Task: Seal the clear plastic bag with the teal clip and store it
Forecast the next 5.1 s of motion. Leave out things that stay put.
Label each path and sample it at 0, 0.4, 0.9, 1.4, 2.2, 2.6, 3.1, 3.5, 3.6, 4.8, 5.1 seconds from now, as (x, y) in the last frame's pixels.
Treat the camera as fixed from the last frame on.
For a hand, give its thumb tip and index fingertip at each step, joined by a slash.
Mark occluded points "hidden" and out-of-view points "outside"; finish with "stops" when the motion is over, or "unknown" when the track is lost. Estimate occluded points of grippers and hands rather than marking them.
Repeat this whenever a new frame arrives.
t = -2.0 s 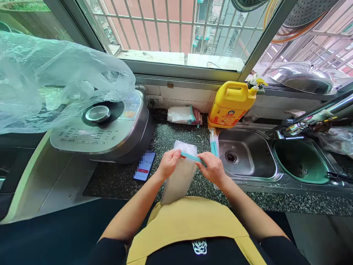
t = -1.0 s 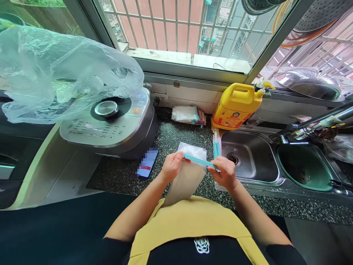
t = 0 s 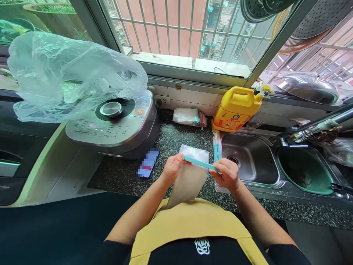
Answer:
small clear plastic bag: (189, 175) (190, 176) (186, 172) (187, 173) (189, 165) (191, 163) (194, 161) (192, 165) (192, 166) (193, 170) (191, 169)
teal sealing clip: (200, 163) (200, 163) (228, 161) (220, 157) (216, 152) (217, 154) (218, 155) (219, 159) stops
left hand: (185, 153)/(189, 162) (185, 154)/(190, 163) (177, 150)/(182, 158) (177, 150)/(182, 156) (189, 157)/(191, 161) (187, 156)/(185, 149) (198, 155)/(197, 152) (193, 155)/(194, 158) (193, 156)/(193, 159) (190, 158)/(191, 158) (192, 161)/(193, 164)
right hand: (211, 170)/(211, 168) (212, 171)/(212, 168) (232, 163)/(228, 159) (223, 156)/(220, 155) (211, 146)/(206, 148) (210, 148)/(209, 149) (210, 151)/(208, 152) (212, 155)/(211, 156) (212, 155)/(211, 156) (206, 156)/(206, 156) (208, 157)/(207, 156)

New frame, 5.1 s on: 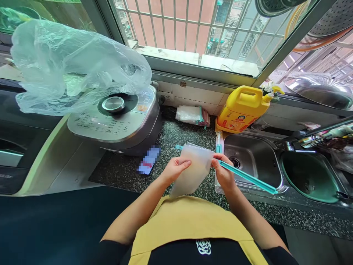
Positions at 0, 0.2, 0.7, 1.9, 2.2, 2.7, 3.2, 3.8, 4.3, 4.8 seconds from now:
small clear plastic bag: (192, 169) (192, 171) (193, 171) (195, 176) (195, 174) (195, 172) (196, 165) (199, 163) (204, 152) (200, 149)
teal sealing clip: (221, 163) (221, 163) (220, 160) (195, 166) (197, 163) (198, 163) (199, 165) (206, 153) (213, 133) (200, 143)
left hand: (193, 162)/(195, 165) (194, 162)/(196, 164) (187, 153)/(186, 157) (194, 167)/(187, 172) (183, 166)/(186, 158) (189, 163)/(188, 160) (191, 168)/(191, 163) (197, 165)/(198, 159) (191, 164)/(189, 170) (197, 148)/(198, 138)
right hand: (211, 159)/(210, 157) (209, 158)/(209, 159) (219, 164)/(217, 155) (210, 162)/(209, 164) (213, 161)/(212, 163) (212, 164)/(211, 161) (212, 168)/(211, 168) (217, 158)/(218, 162) (226, 138)/(228, 142) (211, 144)/(214, 147)

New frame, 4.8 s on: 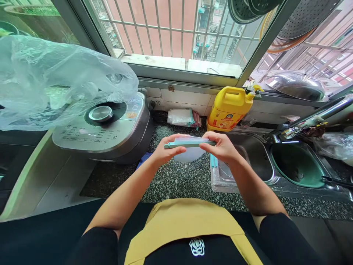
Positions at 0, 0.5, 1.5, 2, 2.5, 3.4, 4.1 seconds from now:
small clear plastic bag: (189, 150) (189, 157) (187, 158) (182, 118) (181, 121) (174, 115) (174, 115)
teal sealing clip: (189, 144) (185, 133) (198, 140) (197, 116) (190, 119) hidden hidden
large crumpled translucent plastic bag: (62, 80) (62, 80) (62, 80) (62, 80) (62, 80) (62, 80) (21, 77)
left hand: (185, 149)/(187, 139) (182, 136)/(179, 136) (191, 156)/(189, 152) (169, 111)/(170, 111) (170, 114)/(170, 115) (106, 110)/(111, 114) (71, 97)/(81, 97)
right hand: (199, 144)/(203, 146) (192, 155)/(192, 159) (202, 143)/(199, 143) (197, 118)/(198, 119) (190, 119)/(191, 120) (127, 108)/(129, 112) (91, 90)/(88, 92)

